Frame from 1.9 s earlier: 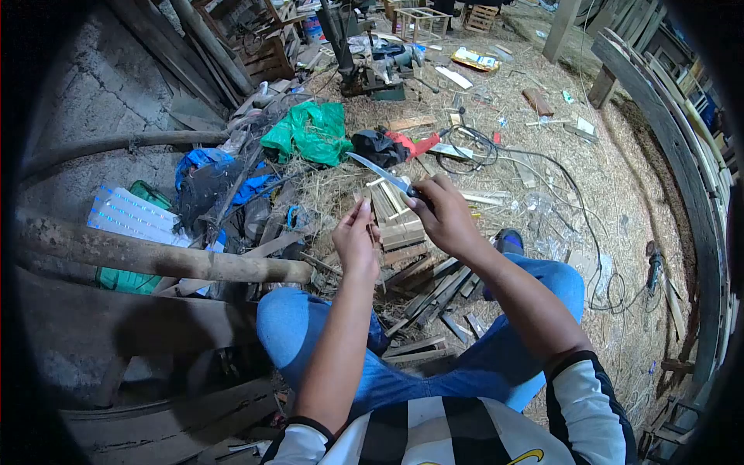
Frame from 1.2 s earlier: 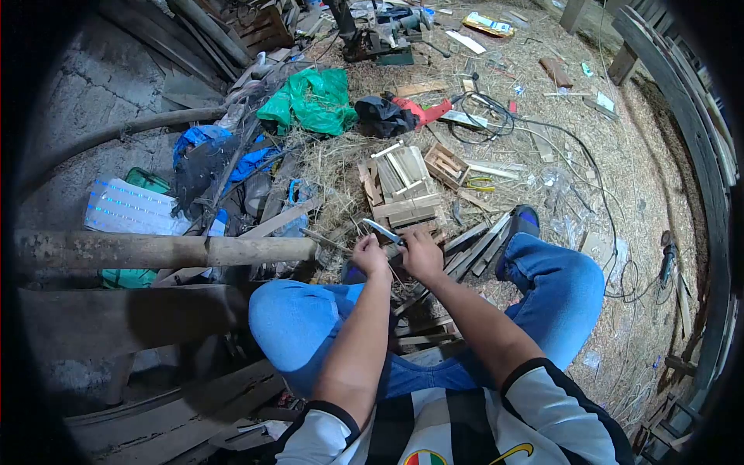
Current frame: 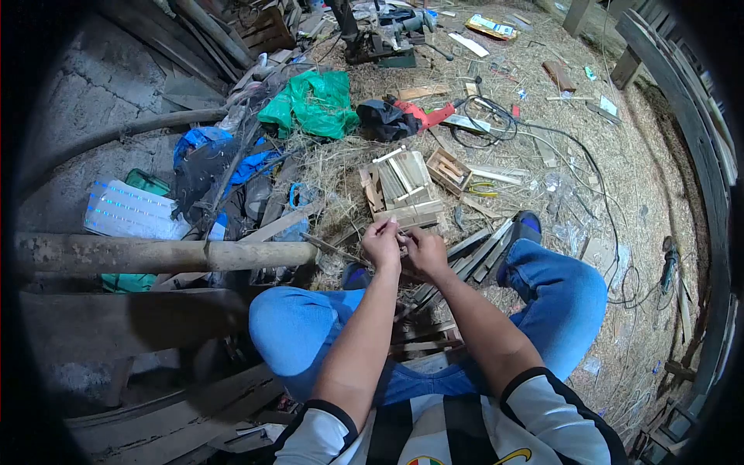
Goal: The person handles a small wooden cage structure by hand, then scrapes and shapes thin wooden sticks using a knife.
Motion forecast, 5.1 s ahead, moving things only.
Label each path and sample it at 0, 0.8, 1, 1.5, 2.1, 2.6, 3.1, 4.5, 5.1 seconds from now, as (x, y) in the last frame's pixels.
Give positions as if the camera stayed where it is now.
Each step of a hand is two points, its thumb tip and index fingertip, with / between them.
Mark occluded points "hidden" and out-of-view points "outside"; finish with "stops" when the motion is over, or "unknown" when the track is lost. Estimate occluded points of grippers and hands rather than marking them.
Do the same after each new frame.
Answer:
knife with dark handle: (402, 237) hidden hidden hidden hidden hidden (373, 240) stops
thin wooden stick: (395, 236) hidden hidden hidden hidden hidden hidden (398, 142) (401, 204)
small wooden cage panel with bars: (400, 176) (397, 175) (398, 175) (399, 174) (399, 173) (398, 172) (381, 139) (305, 120) (306, 119)
left hand: (393, 218)/(390, 219) (387, 203)/(387, 205) (379, 204)/(380, 206) (363, 210)/(365, 214) (372, 209)/(374, 212) (370, 208)/(372, 212) (366, 160)/(382, 165) (286, 147)/(329, 140) (298, 149)/(336, 144)
right hand: (404, 240)/(406, 235) (411, 205)/(417, 201) (411, 203)/(417, 202) (397, 213)/(402, 213) (413, 191)/(421, 186) (424, 182)/(430, 181) (418, 150)/(420, 147) (405, 174)/(412, 162) (392, 200)/(398, 184)

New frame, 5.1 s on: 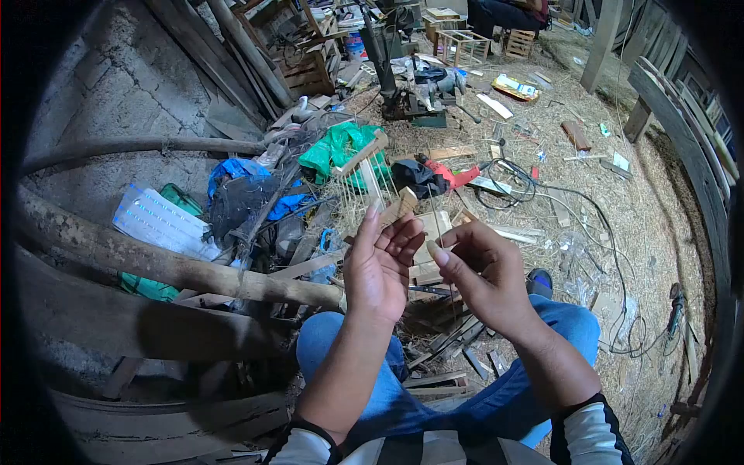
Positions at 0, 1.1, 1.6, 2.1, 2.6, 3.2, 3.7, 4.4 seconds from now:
thin wooden stick: (445, 262) (437, 245) (429, 250) (431, 248) (431, 247) (430, 238) (431, 239) (438, 246)
left hand: (368, 209)/(394, 208) (373, 213)/(390, 208) (373, 213)/(391, 208) (373, 213)/(391, 207) (373, 213)/(390, 208) (392, 222)/(398, 213) (395, 227)/(399, 215) (406, 226)/(403, 210)
right hand: (439, 258)/(444, 246) (439, 259)/(444, 257) (433, 270)/(440, 274) (434, 266)/(443, 270) (436, 266)/(445, 270) (440, 263)/(448, 266) (440, 261)/(445, 261) (445, 263)/(454, 268)

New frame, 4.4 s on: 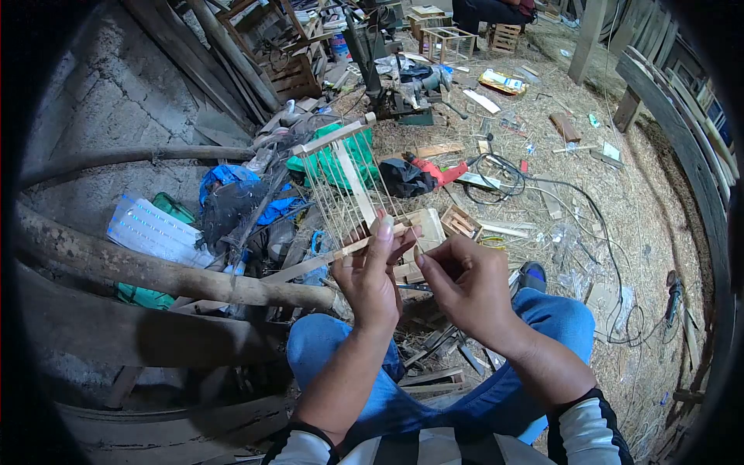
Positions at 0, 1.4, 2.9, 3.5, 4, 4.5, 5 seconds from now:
thin wooden stick: (416, 244) (396, 251) (402, 240) (408, 258) (459, 224) (461, 226) (447, 237)
small wooden cage panel with bars: (353, 186) (334, 188) (340, 185) (333, 186) (422, 231) (420, 231) (419, 239)
left hand: (382, 225)/(381, 210) (346, 220)/(362, 209) (367, 228)/(374, 214) (350, 215)/(361, 208) (431, 242)/(435, 242) (431, 240)/(436, 242) (418, 246)/(434, 244)
right hand: (423, 261)/(433, 265) (407, 275)/(409, 273) (410, 258)/(411, 266) (418, 269)/(427, 271) (454, 235)/(462, 237) (458, 236)/(467, 236) (444, 249)/(453, 247)

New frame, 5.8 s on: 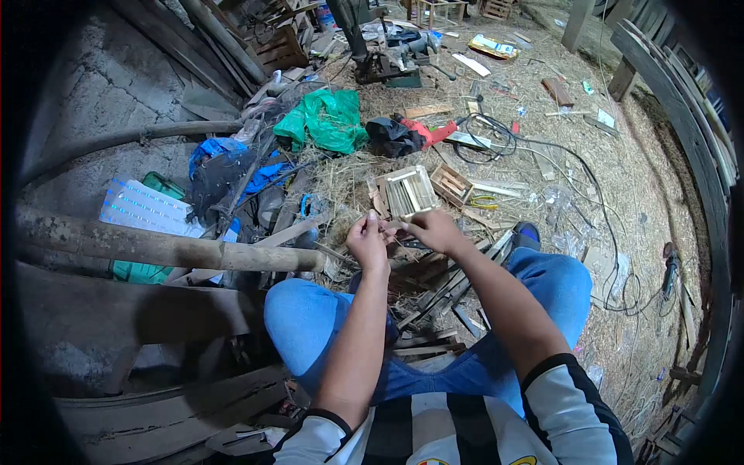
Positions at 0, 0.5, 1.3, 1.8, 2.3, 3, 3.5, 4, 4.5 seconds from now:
knife with dark handle: (408, 244) hidden hidden hidden (427, 149) (397, 185) (404, 179) (395, 209) (392, 209)
thin wooden stick: (392, 227) (399, 232) (396, 258) (392, 267) (402, 262) (390, 242) (395, 255) stops
left hand: (372, 212)/(375, 214) (380, 206)/(377, 196) (376, 227)/(370, 212) (383, 232)/(386, 212) (397, 218)/(407, 204) (385, 223)/(401, 196) (394, 230)/(406, 199) (390, 227)/(401, 196) (392, 232)/(403, 201)
right hand: (403, 233)/(414, 230) (414, 248)/(415, 245) (415, 249)/(418, 245) (411, 254)/(415, 252) (455, 178)/(457, 165) (439, 203)/(424, 180) (451, 199)/(432, 173) (435, 226)/(418, 198) (438, 225)/(415, 203)

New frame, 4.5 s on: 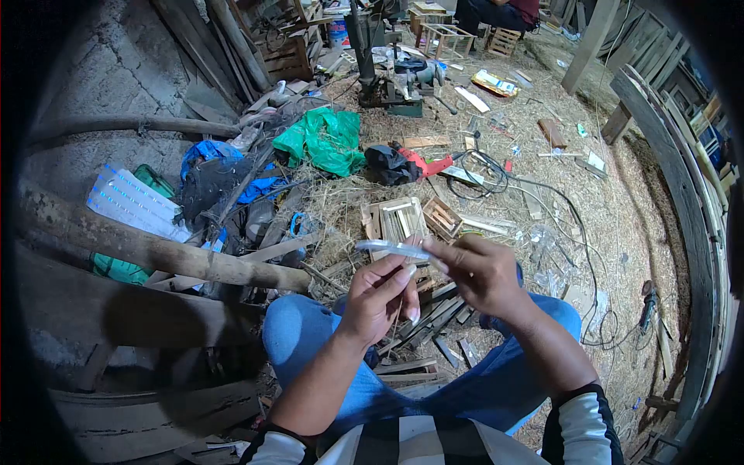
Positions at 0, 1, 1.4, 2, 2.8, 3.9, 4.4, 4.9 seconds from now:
knife with dark handle: (410, 251) (435, 226) (433, 247) (435, 242) (422, 256) (416, 253) (422, 254) (432, 245)
thin wooden stick: (402, 292) (403, 288) (402, 290) (399, 295) (400, 303) (403, 307) stops
left hand: (402, 271)/(413, 240) (403, 274)/(415, 239) (404, 276)/(417, 240) (401, 277)/(416, 241) (403, 284)/(416, 244) (407, 286)/(421, 244) (414, 290)/(417, 244) (412, 290)/(417, 245)
right hand: (445, 266)/(428, 245) (452, 254)/(446, 235) (453, 263)/(447, 246) (454, 261)/(447, 243) (451, 264)/(447, 249) (449, 268)/(444, 257) (449, 267)/(442, 254) (451, 265)/(449, 256)

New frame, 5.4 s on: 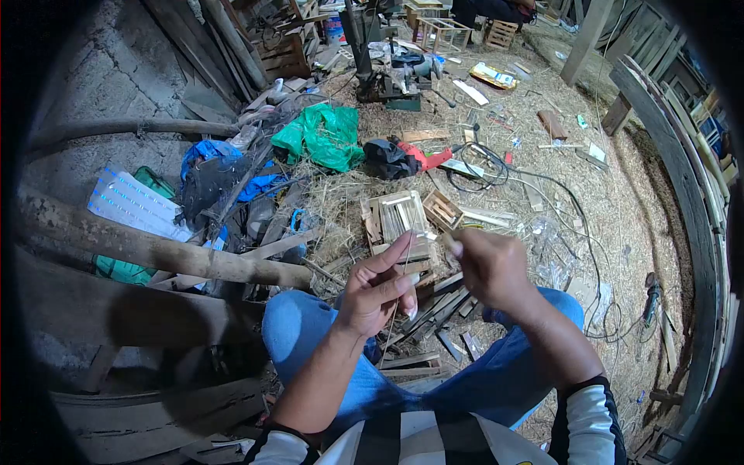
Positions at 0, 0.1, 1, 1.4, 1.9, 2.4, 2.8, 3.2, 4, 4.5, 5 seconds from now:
knife with dark handle: (430, 236) (431, 235) (430, 235) (414, 244) (406, 259) (412, 247) (414, 216) (347, 281) (370, 310) (372, 308) (370, 315)
thin wooden stick: (399, 296) (399, 296) (395, 297) (397, 299) (396, 297) (398, 302) (409, 305) (351, 323) (356, 338) (360, 329) (359, 328)
left hand: (407, 279)/(410, 233) (406, 280)/(409, 234) (404, 282)/(408, 235) (405, 285)/(410, 237) (404, 281)/(410, 237) (410, 284)/(415, 241) (421, 289)/(428, 257) (352, 341)/(350, 325) (361, 350)/(353, 347) (357, 345)/(357, 354) (355, 339)/(358, 349)
right hand: (449, 256)/(451, 251) (453, 249)/(455, 243) (449, 261)/(452, 255) (452, 258)/(455, 254) (446, 265)/(450, 262) (443, 258)/(448, 257) (435, 246)/(428, 244) (370, 299)/(371, 295) (390, 320)/(394, 314) (390, 323)/(395, 320) (390, 330)/(389, 322)

